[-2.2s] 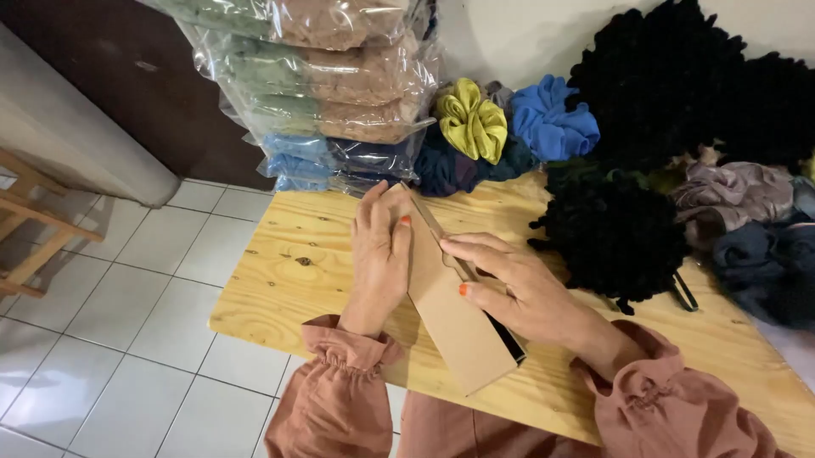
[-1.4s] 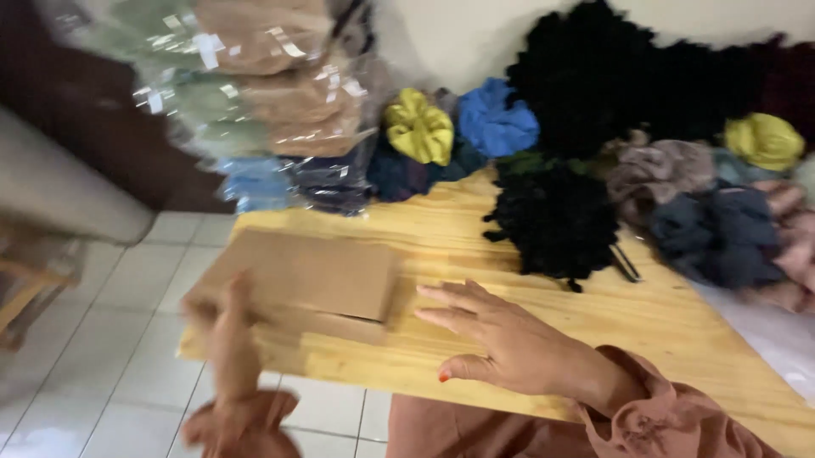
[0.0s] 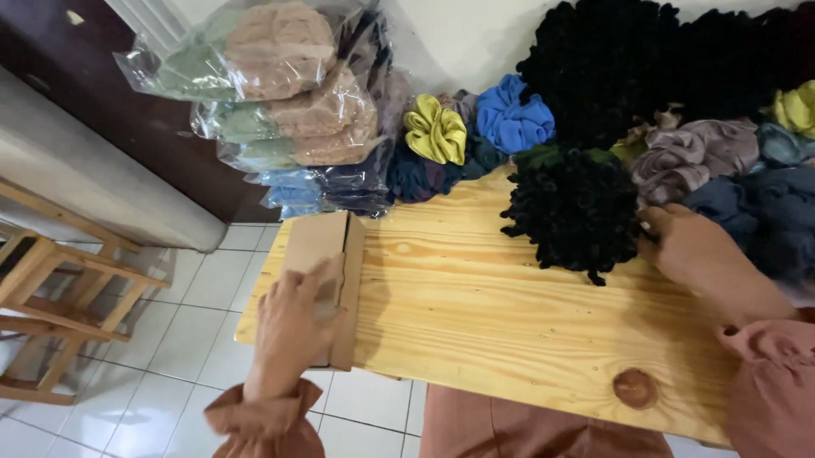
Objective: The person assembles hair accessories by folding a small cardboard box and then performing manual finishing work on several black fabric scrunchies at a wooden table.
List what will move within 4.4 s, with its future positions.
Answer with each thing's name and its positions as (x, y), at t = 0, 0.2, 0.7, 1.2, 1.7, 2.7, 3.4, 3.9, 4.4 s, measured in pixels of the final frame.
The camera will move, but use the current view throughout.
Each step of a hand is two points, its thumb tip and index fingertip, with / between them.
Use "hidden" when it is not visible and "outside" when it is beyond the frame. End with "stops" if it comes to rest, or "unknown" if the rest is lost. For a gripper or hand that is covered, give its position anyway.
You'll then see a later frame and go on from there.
small black thread snips: (647, 233) (647, 233) (641, 236) (648, 229) (653, 210) (602, 201) (575, 206) (577, 197) (583, 189)
left hand: (342, 307)/(332, 259) (353, 298)/(340, 247) (348, 295)/(340, 242) (349, 284)/(334, 234) (510, 301)/(503, 263) (551, 209)/(529, 194) (555, 179)/(530, 174) (555, 193)/(536, 186) (547, 199)/(534, 181)
right hand: (639, 237)/(641, 216) (638, 239)/(639, 221) (633, 239)/(635, 220) (629, 230)/(630, 224) (649, 212)/(649, 214) (603, 217)/(584, 229) (587, 226)/(571, 212) (592, 215)/(571, 206) (599, 208)/(575, 204)

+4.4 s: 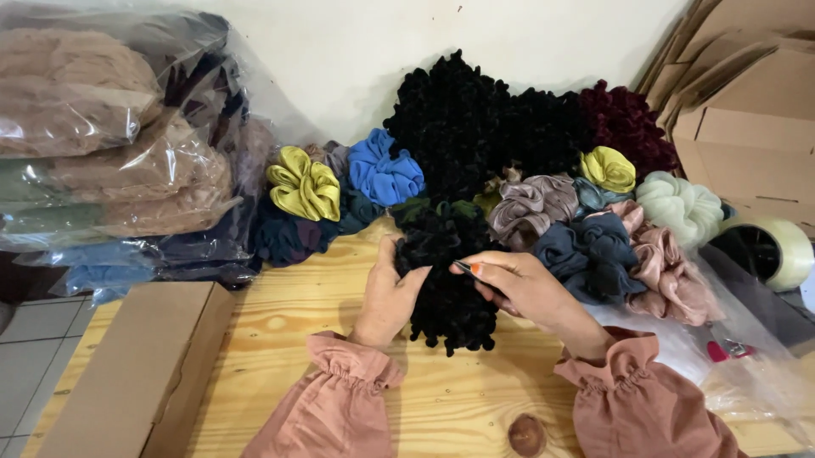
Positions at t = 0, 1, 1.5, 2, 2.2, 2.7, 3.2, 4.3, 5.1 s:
black ruffled velvet scrunchie: (448, 284) (448, 280) (449, 281) (456, 283) (455, 283) (452, 282) (463, 287) (439, 259) (439, 263)
left hand: (429, 261)/(414, 243) (445, 268)/(429, 256) (433, 284)/(437, 242) (444, 272)/(424, 268) (443, 279)/(420, 232) (434, 285)/(437, 234) (447, 294)/(436, 254) (416, 258)/(412, 229) (455, 282)/(435, 275)
right hand: (478, 268)/(456, 265) (479, 268)/(457, 258) (482, 268)/(461, 256) (481, 269)/(462, 262) (479, 271)/(461, 266) (481, 276)/(463, 265) (483, 285)/(460, 275) (476, 256)/(456, 248) (473, 260)/(452, 253)

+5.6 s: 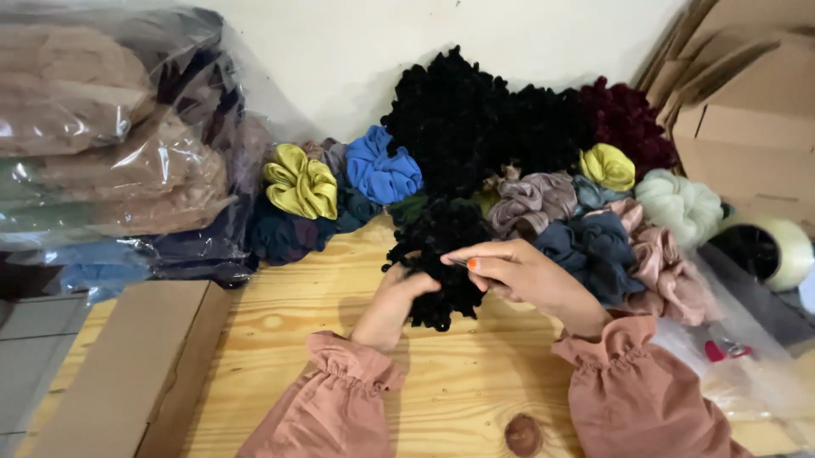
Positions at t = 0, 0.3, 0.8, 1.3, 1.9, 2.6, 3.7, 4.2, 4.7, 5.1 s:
small black thread snips: (462, 262) (455, 271) (460, 276) (462, 274) (461, 272) (462, 265) (473, 266) (469, 260) (474, 259) (482, 248)
left hand: (442, 280)/(442, 259) (402, 240)/(419, 250) (434, 267)/(428, 247) (424, 253)/(429, 235) (442, 276)/(429, 261) (419, 272)/(409, 255) (443, 271)/(430, 260) (443, 270)/(431, 256) (426, 271)/(412, 235) (425, 276)/(432, 255)
right hand: (471, 264)/(447, 253) (463, 272)/(442, 264) (471, 277)/(448, 270) (473, 276)/(450, 265) (471, 277)/(445, 263) (470, 266)/(445, 253) (483, 263)/(448, 261) (479, 258)/(448, 259) (485, 257)/(451, 256) (490, 247)/(459, 242)

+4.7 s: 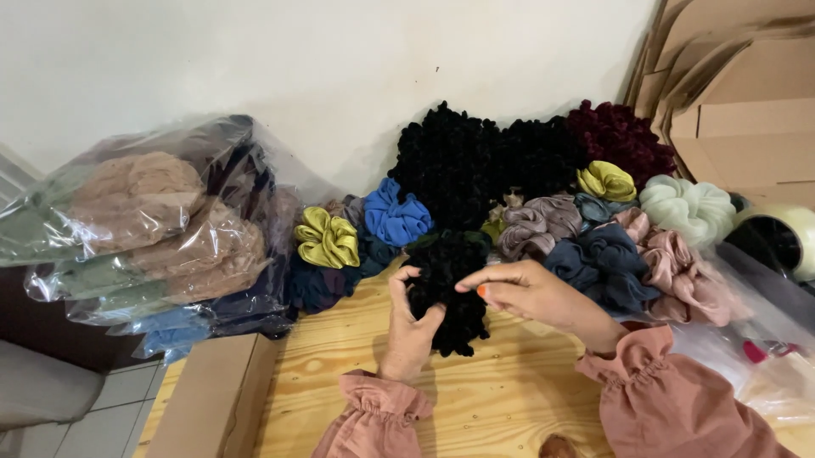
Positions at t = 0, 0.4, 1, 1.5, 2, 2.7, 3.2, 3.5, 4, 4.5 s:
left hand: (437, 305)/(420, 274) (437, 310)/(440, 290) (453, 301)/(432, 311) (440, 304)/(424, 283) (437, 308)/(424, 266) (438, 309)/(433, 286) (459, 300)/(446, 302) (449, 304)/(429, 293) (448, 307)/(425, 254) (448, 310)/(449, 294)
right hand: (484, 286)/(455, 289) (487, 276)/(460, 276) (479, 288)/(453, 287) (483, 292)/(458, 283) (484, 288)/(460, 280) (487, 289)/(461, 281) (484, 293)/(461, 283) (489, 287)/(466, 278) stops

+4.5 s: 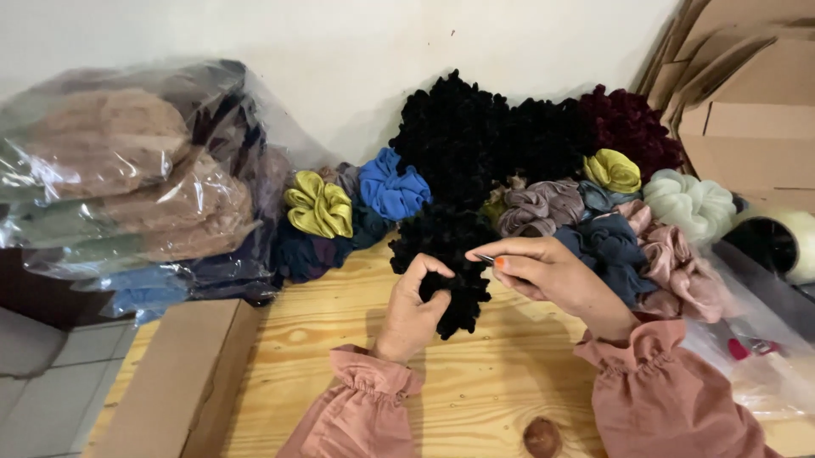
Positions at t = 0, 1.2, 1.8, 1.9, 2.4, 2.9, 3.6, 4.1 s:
small black thread snips: (489, 260) (482, 264) (479, 263) (481, 258) (478, 267) (483, 266) (486, 261) (477, 275)
left hand: (445, 288)/(449, 271) (432, 286)/(432, 266) (454, 286)/(441, 260) (447, 276)/(438, 258) (422, 266)/(428, 256) (423, 281)/(441, 262) (439, 296)/(439, 269) (438, 270)/(437, 265)
right hand: (499, 264)/(473, 254) (490, 265)/(469, 254) (488, 264)/(467, 254) (490, 261)/(468, 248) (489, 268)/(461, 253) (493, 270)/(471, 258) (497, 267)/(473, 250) (488, 278)/(462, 267)

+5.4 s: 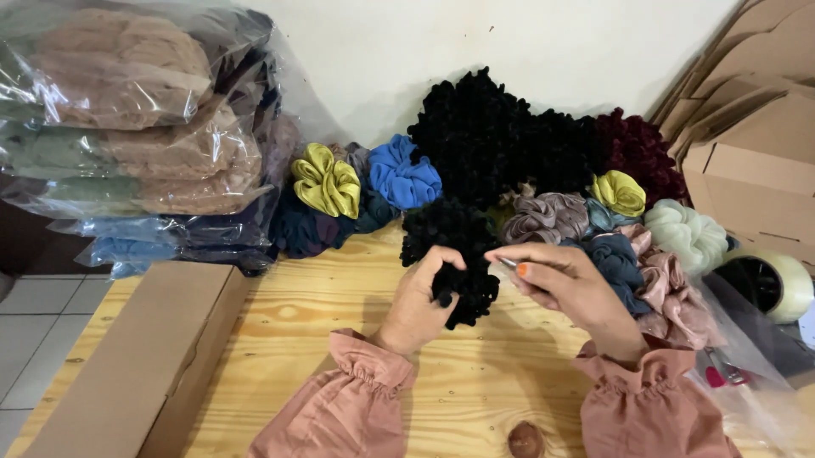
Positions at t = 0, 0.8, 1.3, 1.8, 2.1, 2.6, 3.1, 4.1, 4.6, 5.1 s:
small black thread snips: (511, 263) (496, 264) (487, 274) (506, 264) (512, 260) (495, 267) (494, 264) (497, 258) (493, 267) (495, 275)
left hand: (455, 291)/(462, 262) (450, 285)/(442, 268) (464, 276)/(442, 245) (464, 285)/(452, 235) (448, 293)/(457, 270) (460, 279)/(444, 276) (460, 281)/(445, 219) (449, 277)/(448, 242) (454, 281)/(454, 262) (450, 270)/(460, 230)
right hand: (520, 269)/(496, 253) (506, 269)/(485, 256) (502, 279)/(477, 261) (517, 270)/(491, 254) (523, 265)/(499, 254) (510, 269)/(485, 257) (507, 269)/(484, 248) (509, 261)/(483, 248) (508, 269)/(484, 255) (509, 281)/(486, 257)

